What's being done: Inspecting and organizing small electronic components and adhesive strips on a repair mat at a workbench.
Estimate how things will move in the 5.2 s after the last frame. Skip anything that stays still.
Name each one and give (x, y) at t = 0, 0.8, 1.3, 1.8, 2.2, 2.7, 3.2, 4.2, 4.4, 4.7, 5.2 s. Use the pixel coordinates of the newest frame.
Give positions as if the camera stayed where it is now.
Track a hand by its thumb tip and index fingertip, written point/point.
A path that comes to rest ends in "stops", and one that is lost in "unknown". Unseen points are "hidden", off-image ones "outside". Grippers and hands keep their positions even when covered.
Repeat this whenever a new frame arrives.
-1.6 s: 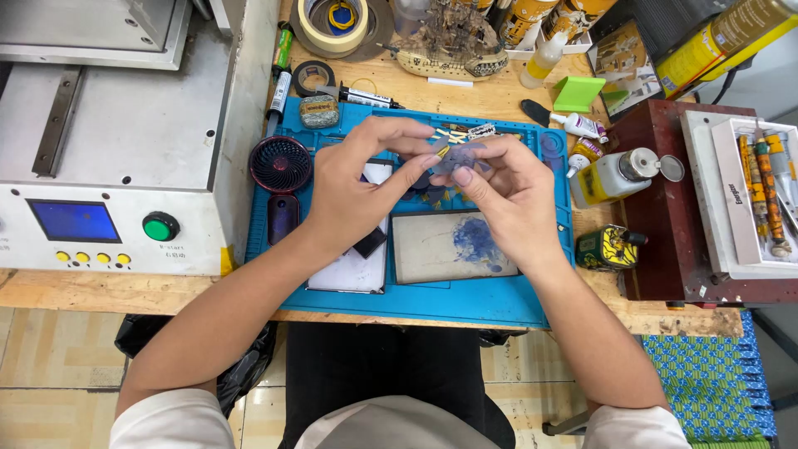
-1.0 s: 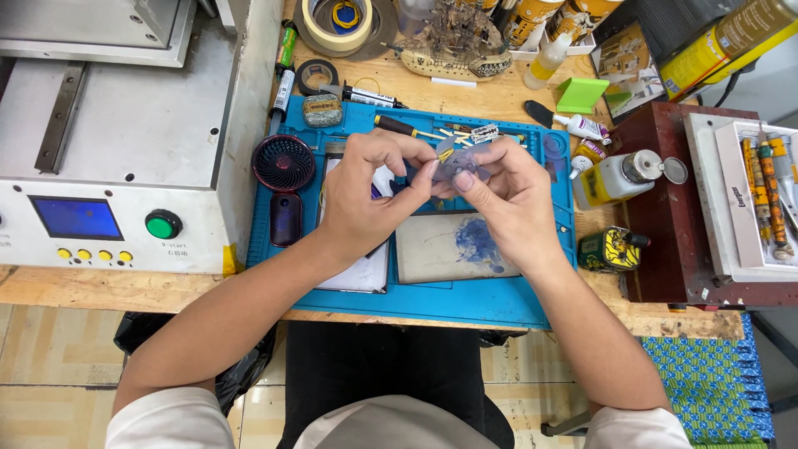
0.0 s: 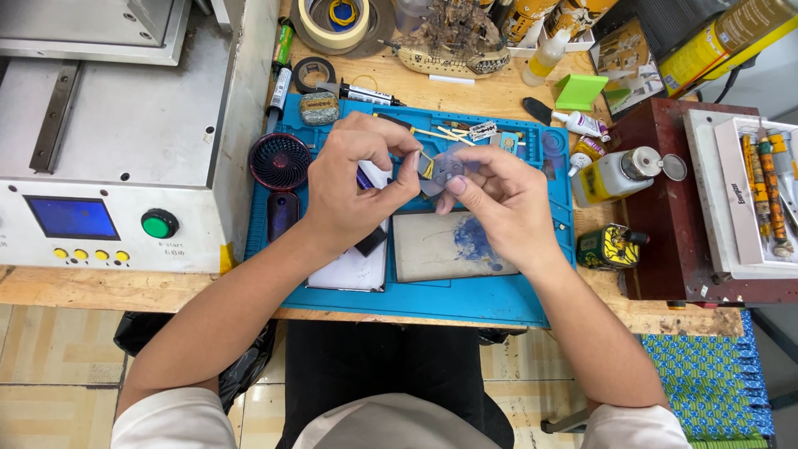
translucent blue-grey fan blade: (444, 172) (454, 160) (457, 159) (463, 158) (465, 161) (464, 163) (468, 161) (468, 158) (471, 152) stops
yellow rubber band: hidden hidden hidden (438, 151) (439, 154) (437, 157) (438, 159) (434, 154) (433, 155) (435, 176) (442, 168)
left hand: (413, 149)/(388, 167) (445, 174)/(435, 138) (435, 151)/(432, 147) (427, 147)/(430, 154) (428, 147)/(429, 149) (424, 148)/(428, 149) (430, 154)/(430, 158) (422, 147)/(420, 151) (425, 154)/(426, 154) (427, 148)/(428, 150) (439, 163)/(438, 150)
right hand: (453, 180)/(448, 163) (455, 173)/(458, 156) (453, 172)/(459, 158) (469, 163)/(461, 156) (472, 165)/(463, 162) (469, 167)/(460, 162) (475, 165)/(463, 159) (473, 163)/(462, 160) (477, 157)/(463, 156) (475, 158)/(463, 154) (481, 153)/(468, 147)

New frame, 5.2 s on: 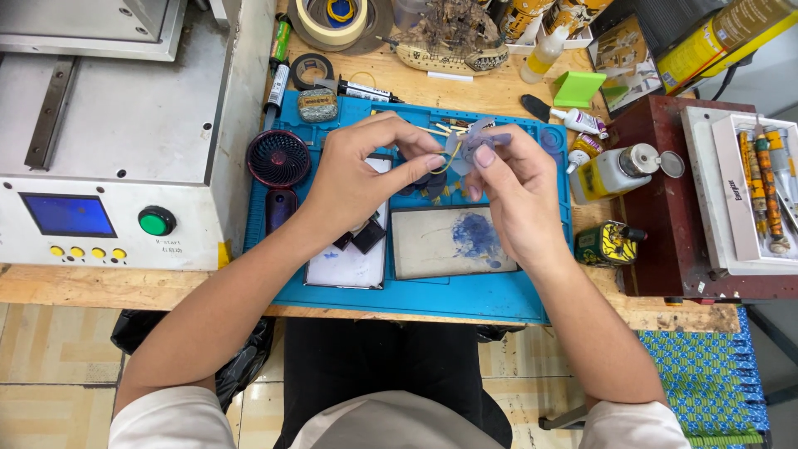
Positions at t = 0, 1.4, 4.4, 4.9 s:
translucent blue-grey fan blade: (475, 145) (458, 160) (364, 156) (364, 156)
dark navy fan blade: (431, 180) (431, 180) (415, 161) (405, 155)
left hand: (438, 159)/(438, 145) (386, 129)/(383, 131) unknown
right hand: (480, 149)/(468, 143) (466, 160)/(460, 158) (425, 183)/(415, 146) (392, 161)/(386, 128)

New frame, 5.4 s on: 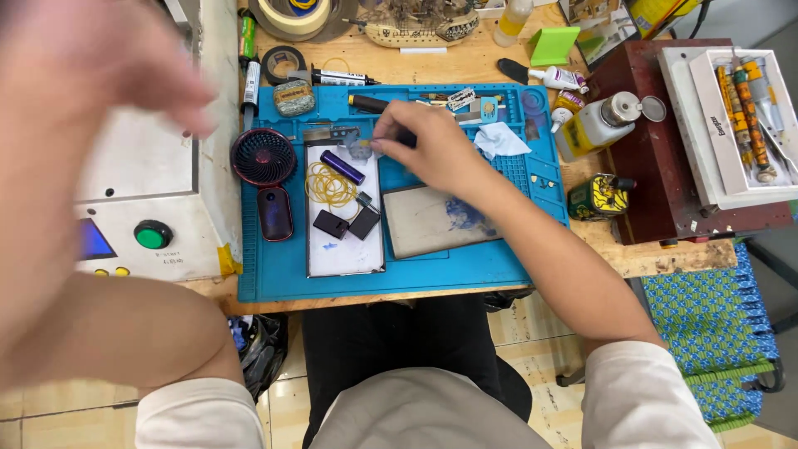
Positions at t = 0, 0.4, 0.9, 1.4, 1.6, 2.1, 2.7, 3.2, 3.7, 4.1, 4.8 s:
translucent blue-grey fan blade: (360, 147) (414, 139) (414, 124) (417, 133) (410, 138) (412, 131) (415, 138) (414, 138) (412, 140) (411, 142) (414, 135)
right hand: (378, 145)/(379, 136) (418, 132)/(413, 126) (406, 135)/(394, 113) (403, 146)/(395, 121) (401, 147)/(396, 125) (402, 143)/(391, 119) (401, 145)/(395, 117) (402, 149)/(395, 122) (404, 152)/(396, 124) (404, 153)/(396, 131) (407, 140)/(394, 122)

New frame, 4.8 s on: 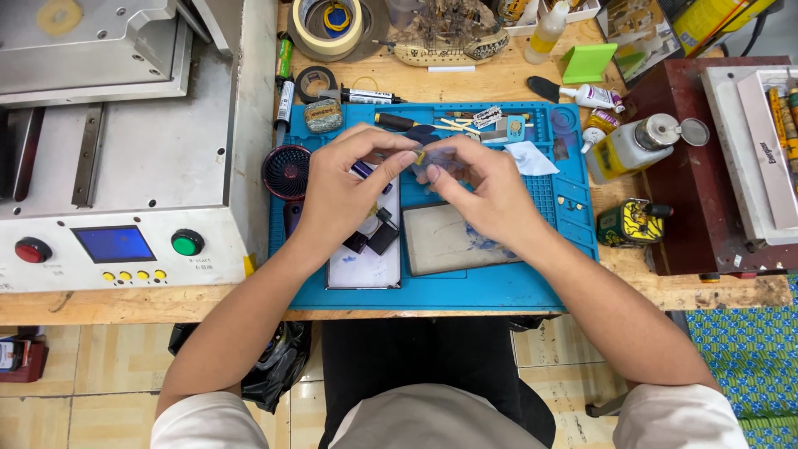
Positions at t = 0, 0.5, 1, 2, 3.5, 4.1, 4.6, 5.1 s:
left hand: (416, 153)/(416, 144) (416, 156)/(420, 146) (417, 159)/(423, 154) (421, 173)/(416, 163) (426, 180)/(399, 141) (408, 155)/(392, 134) (401, 154)/(374, 180) (405, 156)/(383, 167)
right hand: (429, 168)/(417, 150) (429, 171)/(417, 167) (433, 172)/(424, 174) (439, 187)/(434, 190) (439, 171)/(426, 171) (424, 177)/(417, 158) (432, 182)/(426, 191) (446, 160)/(435, 172)

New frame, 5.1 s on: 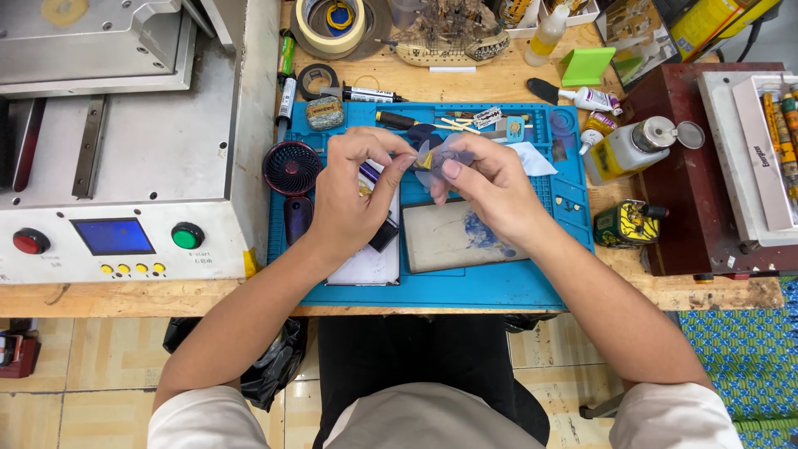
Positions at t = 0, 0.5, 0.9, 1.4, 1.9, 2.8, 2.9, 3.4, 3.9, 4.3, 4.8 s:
translucent blue-grey fan blade: (440, 165) (441, 164) (436, 171) (439, 171) (437, 163) (433, 176) (441, 157) (437, 168) (435, 187) (434, 184) (448, 172)
yellow rubber band: hidden hidden hidden hidden hidden hidden hidden (401, 163) (402, 191) stops
left hand: (406, 155)/(384, 165) (405, 148)/(392, 121) (412, 153)/(414, 156) (418, 167)/(416, 163) (424, 174)/(417, 142) (408, 151)/(412, 157) (406, 149)/(412, 154) (391, 140)/(399, 150) (396, 151)/(385, 188) (387, 143)/(383, 175) (412, 176)/(403, 191)
right hand: (446, 159)/(435, 171) (441, 163)/(437, 175) (429, 172)/(427, 175) (429, 175)/(426, 179) (430, 166)/(420, 171) (432, 175)/(428, 184) (441, 159)/(430, 170) (438, 169)/(433, 179) (431, 191)/(429, 196) (433, 187)/(433, 194) (450, 172)/(447, 178)

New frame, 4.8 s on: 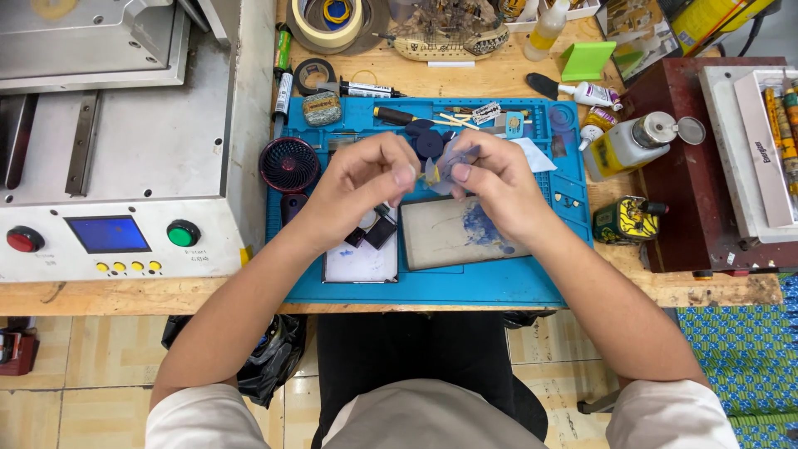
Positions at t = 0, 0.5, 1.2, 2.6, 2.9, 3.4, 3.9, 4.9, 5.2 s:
translucent blue-grey fan blade: (450, 167) (447, 176) (454, 165) (489, 97) (510, 90) (498, 118) (451, 151) (451, 151) (447, 163)
yellow rubber band: (405, 183) (424, 177) (421, 169) (357, 193) hidden hidden hidden hidden hidden
left hand: (415, 171)/(406, 186) (409, 167)/(415, 159) (403, 174)/(411, 171) (357, 177)/(359, 169) (422, 293)/(462, 287) (418, 444)/(434, 427) (385, 253)/(402, 243) (433, 152)/(440, 126) (451, 169)/(452, 141)
right hand: (453, 167)/(450, 173) (446, 180)/(442, 184) (456, 164)/(455, 173) (501, 95)/(492, 93) (514, 86)/(512, 90) (487, 112)/(496, 105) (464, 127)/(463, 96) (472, 176)/(476, 151) (463, 162)/(448, 156)

